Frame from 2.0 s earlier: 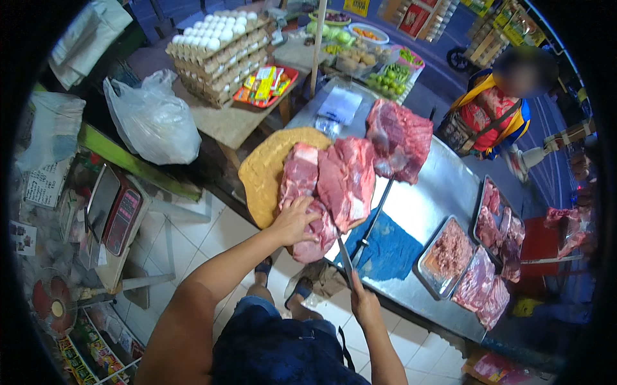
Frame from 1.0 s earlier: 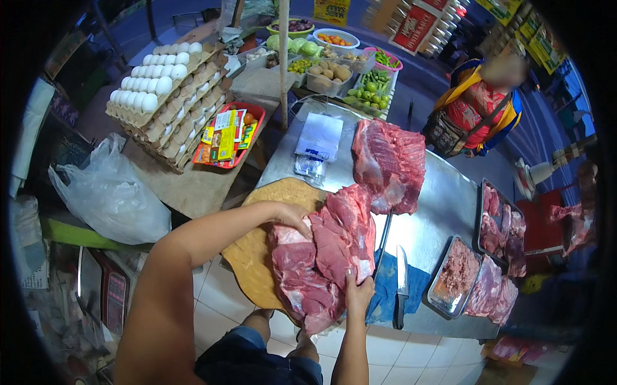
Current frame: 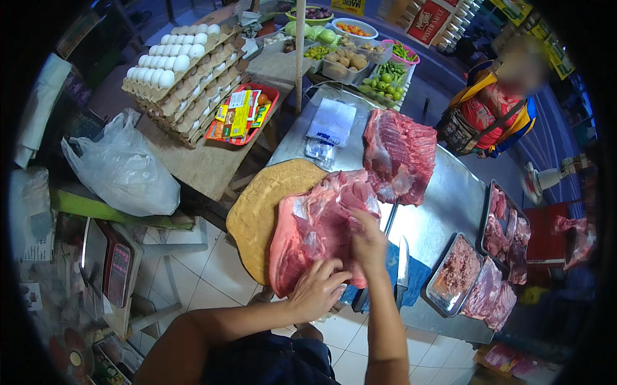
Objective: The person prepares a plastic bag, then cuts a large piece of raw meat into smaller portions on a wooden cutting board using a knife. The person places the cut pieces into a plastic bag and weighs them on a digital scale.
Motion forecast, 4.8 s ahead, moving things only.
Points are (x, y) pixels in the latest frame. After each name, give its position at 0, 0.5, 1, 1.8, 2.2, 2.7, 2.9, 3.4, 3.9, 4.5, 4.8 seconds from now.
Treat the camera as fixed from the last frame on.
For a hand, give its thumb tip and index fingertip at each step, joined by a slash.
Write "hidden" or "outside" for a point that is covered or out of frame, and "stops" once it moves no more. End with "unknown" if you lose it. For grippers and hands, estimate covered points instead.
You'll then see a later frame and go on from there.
black-handled butcher knife: (402, 269) (401, 266) (395, 274) (328, 250) (328, 272) (346, 252) (326, 232) (324, 241) (325, 250) (323, 277) (325, 280)
left hand: (343, 292)/(350, 277) (314, 268)/(322, 251) (321, 238)/(326, 221) (308, 247)/(311, 222) (310, 250)/(314, 227) (308, 246)/(304, 222) (310, 248)/(305, 224) (314, 255)/(313, 234) (316, 258)/(314, 236) (312, 283)/(324, 256) (296, 278)/(311, 260)
right hand: (359, 235)/(358, 221) (389, 301)/(399, 283) (380, 293)/(387, 283) (317, 285)/(330, 260) (316, 305)/(329, 283) (335, 282)/(350, 258) (326, 262)/(334, 235) (325, 274)/(333, 244) (319, 293)/(331, 266) (317, 296)/(328, 270) (316, 296)/(326, 271)

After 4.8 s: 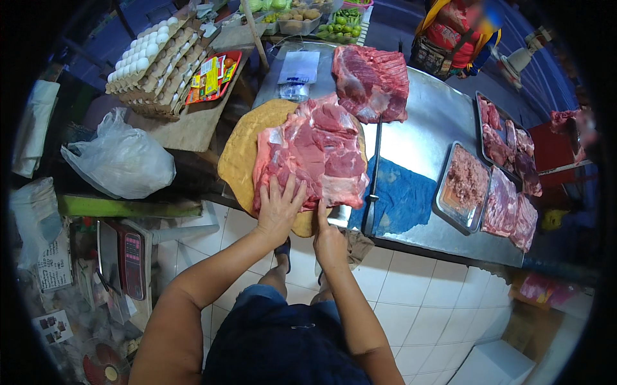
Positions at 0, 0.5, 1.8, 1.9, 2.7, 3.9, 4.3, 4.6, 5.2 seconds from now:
large slab of raw pork: (316, 152) (317, 152) (315, 155) (315, 157) (304, 156) (304, 156) (304, 156) (304, 156) (312, 150)
black-handled butcher knife: (321, 200) (315, 196) (320, 227) (349, 242) (413, 196) (461, 218) (476, 225) (499, 220) (377, 151)
black-handled honing steel: (374, 178) (374, 178) (374, 178) (374, 178) (376, 168) (424, 203) (427, 197) (401, 180) (389, 166)
left hand: (293, 207)/(302, 180) (283, 199)/(291, 187) (262, 176)/(281, 170) (262, 200)/(277, 192) (365, 222)/(358, 211) (355, 238)/(352, 225) (366, 235)/(365, 222) (377, 223)/(367, 212) (336, 170)/(338, 134)
right hand: (320, 226)/(323, 196) (316, 218)/(318, 192) (324, 273)/(332, 245) (344, 272)/(359, 247) (416, 223)/(419, 213) (452, 235)/(447, 230) (464, 240)/(468, 235) (496, 228)/(490, 229) (378, 176)/(391, 156)

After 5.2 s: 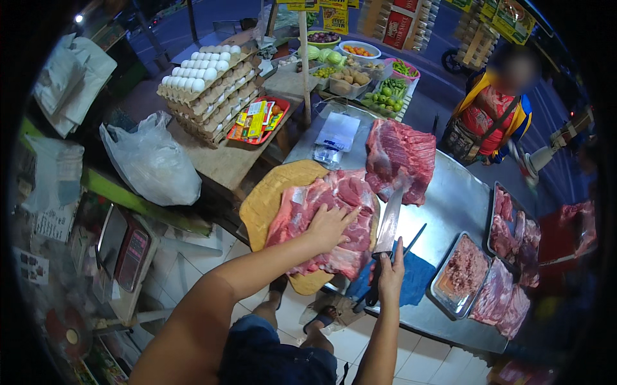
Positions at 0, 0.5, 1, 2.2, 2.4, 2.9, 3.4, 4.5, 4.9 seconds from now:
large slab of raw pork: (330, 217) (329, 221) (336, 220) (336, 221) (334, 222) (334, 222) (335, 220) (348, 224) (348, 224)
black-handled butcher knife: (388, 233) (336, 213) (322, 212) (322, 209) (320, 261) (322, 259) (322, 247) (319, 192) (320, 188)
thick chunk of raw pork: hidden hidden hidden hidden hidden hidden hidden (283, 172) (259, 173)
left hand: (346, 242)/(357, 209) (308, 228)/(306, 223) (309, 223)/(313, 210) (311, 221)/(319, 194) (303, 277)/(316, 247) (290, 258)/(303, 245) (283, 245)/(293, 234) (264, 160)/(271, 156) (241, 158)/(253, 153)
right hand: (382, 256)/(399, 240) (337, 255)/(348, 229) (320, 254)/(326, 229) (318, 256)/(328, 230) (310, 275)/(325, 250) (316, 280)/(324, 254) (314, 271)/(325, 245) (307, 240)/(319, 214) (314, 215)/(325, 191)

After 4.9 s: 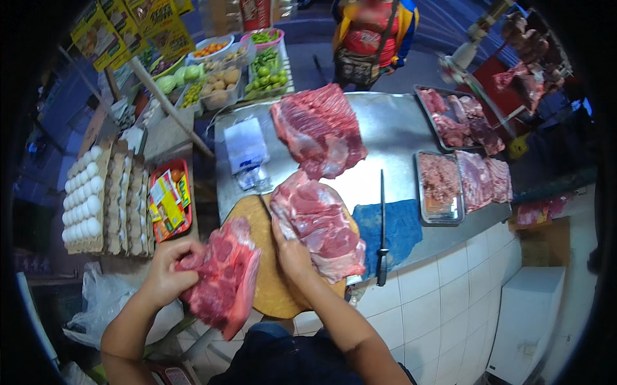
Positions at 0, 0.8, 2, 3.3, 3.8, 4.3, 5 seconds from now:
large slab of raw pork: (320, 223) (320, 223) (319, 228) (298, 251) stops
black-handled butcher knife: (276, 221) (409, 224) (407, 233) hidden (411, 226) (259, 277) (251, 273)
thick chunk of raw pork: (225, 275) (393, 175) (371, 177) stops
left hand: (196, 277)/(201, 263) (389, 164)/(398, 156) (303, 180)/(293, 184) (430, 297)/(435, 236) (482, 308)/(500, 266) (269, 279)/(247, 275) (268, 278)/(248, 272)
right hand: (287, 243)/(279, 217) (399, 255)/(405, 238) (341, 269)/(350, 258) (405, 258)/(414, 247) (411, 250)/(414, 234) (293, 295)/(282, 275) (289, 292)/(273, 272)

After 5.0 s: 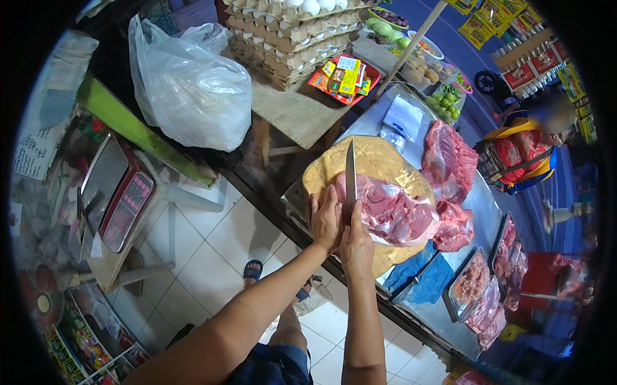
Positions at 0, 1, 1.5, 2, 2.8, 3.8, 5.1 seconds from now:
black-handled butcher knife: (351, 183) (349, 212) (350, 246) (346, 199) (344, 192) (343, 216) (336, 222)
thin slice of pork with skin: hidden hidden (340, 201) (340, 194) (334, 194) (322, 204) (288, 217)
left hand: (342, 204)/(331, 184) (344, 209)/(334, 185) (336, 199)/(336, 192) (342, 201)/(337, 195) (332, 196)/(330, 193) (319, 203)/(327, 195) (288, 221)/(298, 220)
right hand: (349, 231)/(360, 202) (341, 263)/(355, 235) (343, 285)/(359, 255) (343, 244)/(356, 213) (340, 239)/(352, 207) (343, 256)/(352, 226) (326, 270)/(340, 241)

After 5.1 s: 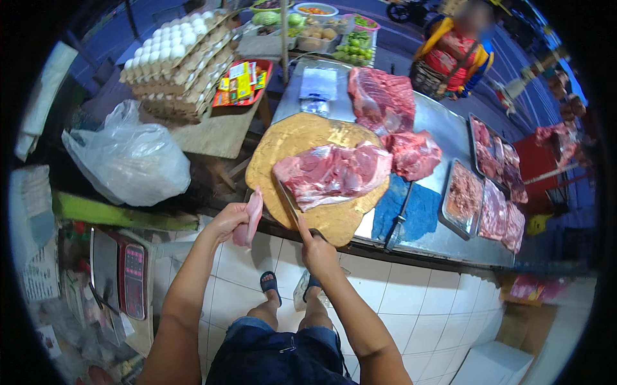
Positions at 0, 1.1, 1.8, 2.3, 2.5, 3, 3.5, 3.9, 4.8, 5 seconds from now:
black-handled butcher knife: (290, 204) (337, 247) (351, 228) (349, 226) (346, 228) (334, 239) (332, 243) (318, 267) (340, 228) (337, 235)
thin slice of pork with skin: (250, 219) (342, 223) (339, 224) (337, 225) (341, 223) (352, 219) (354, 219) (347, 216) (351, 213) (353, 216)
left hand: (251, 223)/(260, 218) (353, 223)/(357, 190) unknown
right hand: (308, 248)/(305, 218) (325, 265)/(345, 252) (336, 244)/(357, 234) (333, 244)/(353, 232) (329, 247)/(350, 234) (319, 256)/(341, 243) (318, 261)/(340, 247) (311, 286)/(331, 269) (327, 249)/(349, 233) (326, 254)/(348, 237)

